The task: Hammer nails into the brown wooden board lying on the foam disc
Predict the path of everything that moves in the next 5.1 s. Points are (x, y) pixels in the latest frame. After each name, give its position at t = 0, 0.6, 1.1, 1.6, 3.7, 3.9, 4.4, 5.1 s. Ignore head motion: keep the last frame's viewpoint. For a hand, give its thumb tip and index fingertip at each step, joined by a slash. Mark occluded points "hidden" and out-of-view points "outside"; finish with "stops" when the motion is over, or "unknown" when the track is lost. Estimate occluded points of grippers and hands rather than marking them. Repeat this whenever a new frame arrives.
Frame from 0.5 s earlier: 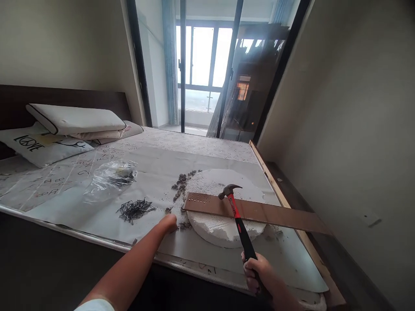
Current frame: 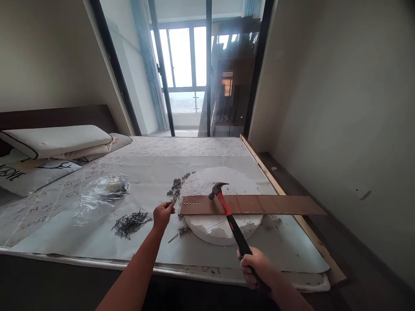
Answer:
red and black claw hammer: (232, 223) (232, 217) (232, 216) (232, 217) (217, 228) (219, 227) (233, 224) (235, 222)
small metal nail: (172, 201) (201, 197) (202, 197) (203, 199) hidden hidden hidden hidden
left hand: (174, 203)/(174, 204) (203, 196)/(203, 198) (204, 196)/(204, 199) (205, 197)/(205, 201) (186, 200)/(187, 199) (181, 199)/(183, 197) unknown
right hand: (243, 262)/(241, 257) (246, 259)/(242, 252) (246, 259)/(243, 253) (244, 258)/(241, 252) (237, 274)/(235, 267) (240, 274)/(237, 269) (242, 264)/(241, 261) (245, 263)/(243, 258)

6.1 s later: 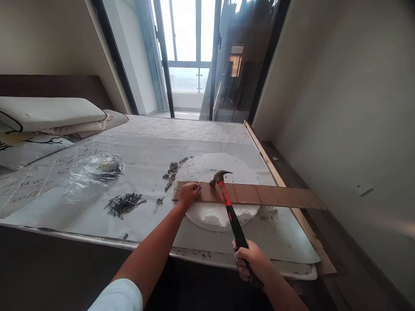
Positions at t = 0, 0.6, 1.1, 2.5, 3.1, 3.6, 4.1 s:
red and black claw hammer: (231, 213) (232, 214) (225, 208) hidden (230, 186) (228, 193) (228, 194)
left hand: (201, 187)/(201, 189) (201, 190)/(201, 193) (199, 191)/(199, 195) (176, 181)/(180, 180) (169, 195)/(170, 191) stops
right hand: (237, 256)/(236, 248) (238, 258)/(237, 249) (236, 264)/(234, 257) unknown

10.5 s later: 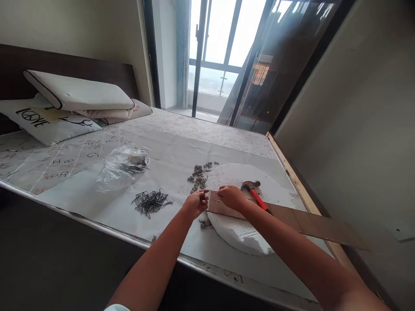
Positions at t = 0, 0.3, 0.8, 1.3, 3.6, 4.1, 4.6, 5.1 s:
small bunch of metal nails: (204, 198) (202, 199) (212, 203) (216, 201) (209, 199) (209, 201) (214, 210) (212, 203)
left hand: (205, 193)/(208, 191) (202, 194)/(205, 192) (213, 202)/(214, 197) (219, 199)/(220, 194) (210, 196)/(210, 192) (211, 199)/(209, 196) (217, 209)/(213, 207) (214, 200)/(213, 198)
right hand: (218, 199)/(221, 198) (219, 208)/(220, 204) (220, 203)/(222, 199) (217, 195)/(223, 196) unknown

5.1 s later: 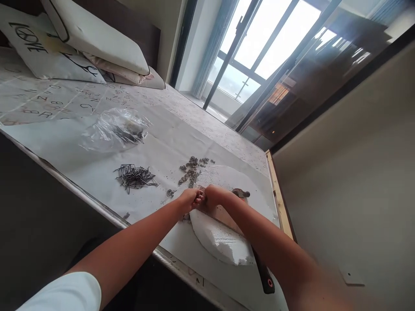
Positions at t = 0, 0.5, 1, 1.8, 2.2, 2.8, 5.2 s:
small bunch of metal nails: (199, 198) (198, 197) (199, 197) (200, 198) (205, 201) (198, 225) (170, 230)
right hand: (207, 204)/(210, 202) (207, 199)/(209, 196) (211, 206)/(211, 205) (212, 190)/(215, 188) (210, 193)/(213, 193) (216, 220)/(216, 210) (227, 219)/(227, 213)

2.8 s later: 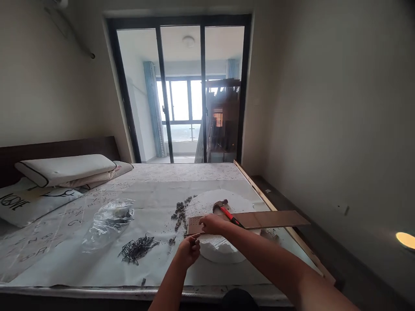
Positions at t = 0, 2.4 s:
small bunch of metal nails: (195, 244) (181, 263)
left hand: (197, 241)/(196, 235) (183, 256)/(185, 250)
right hand: (201, 232)/(201, 227) (215, 229)/(215, 225)

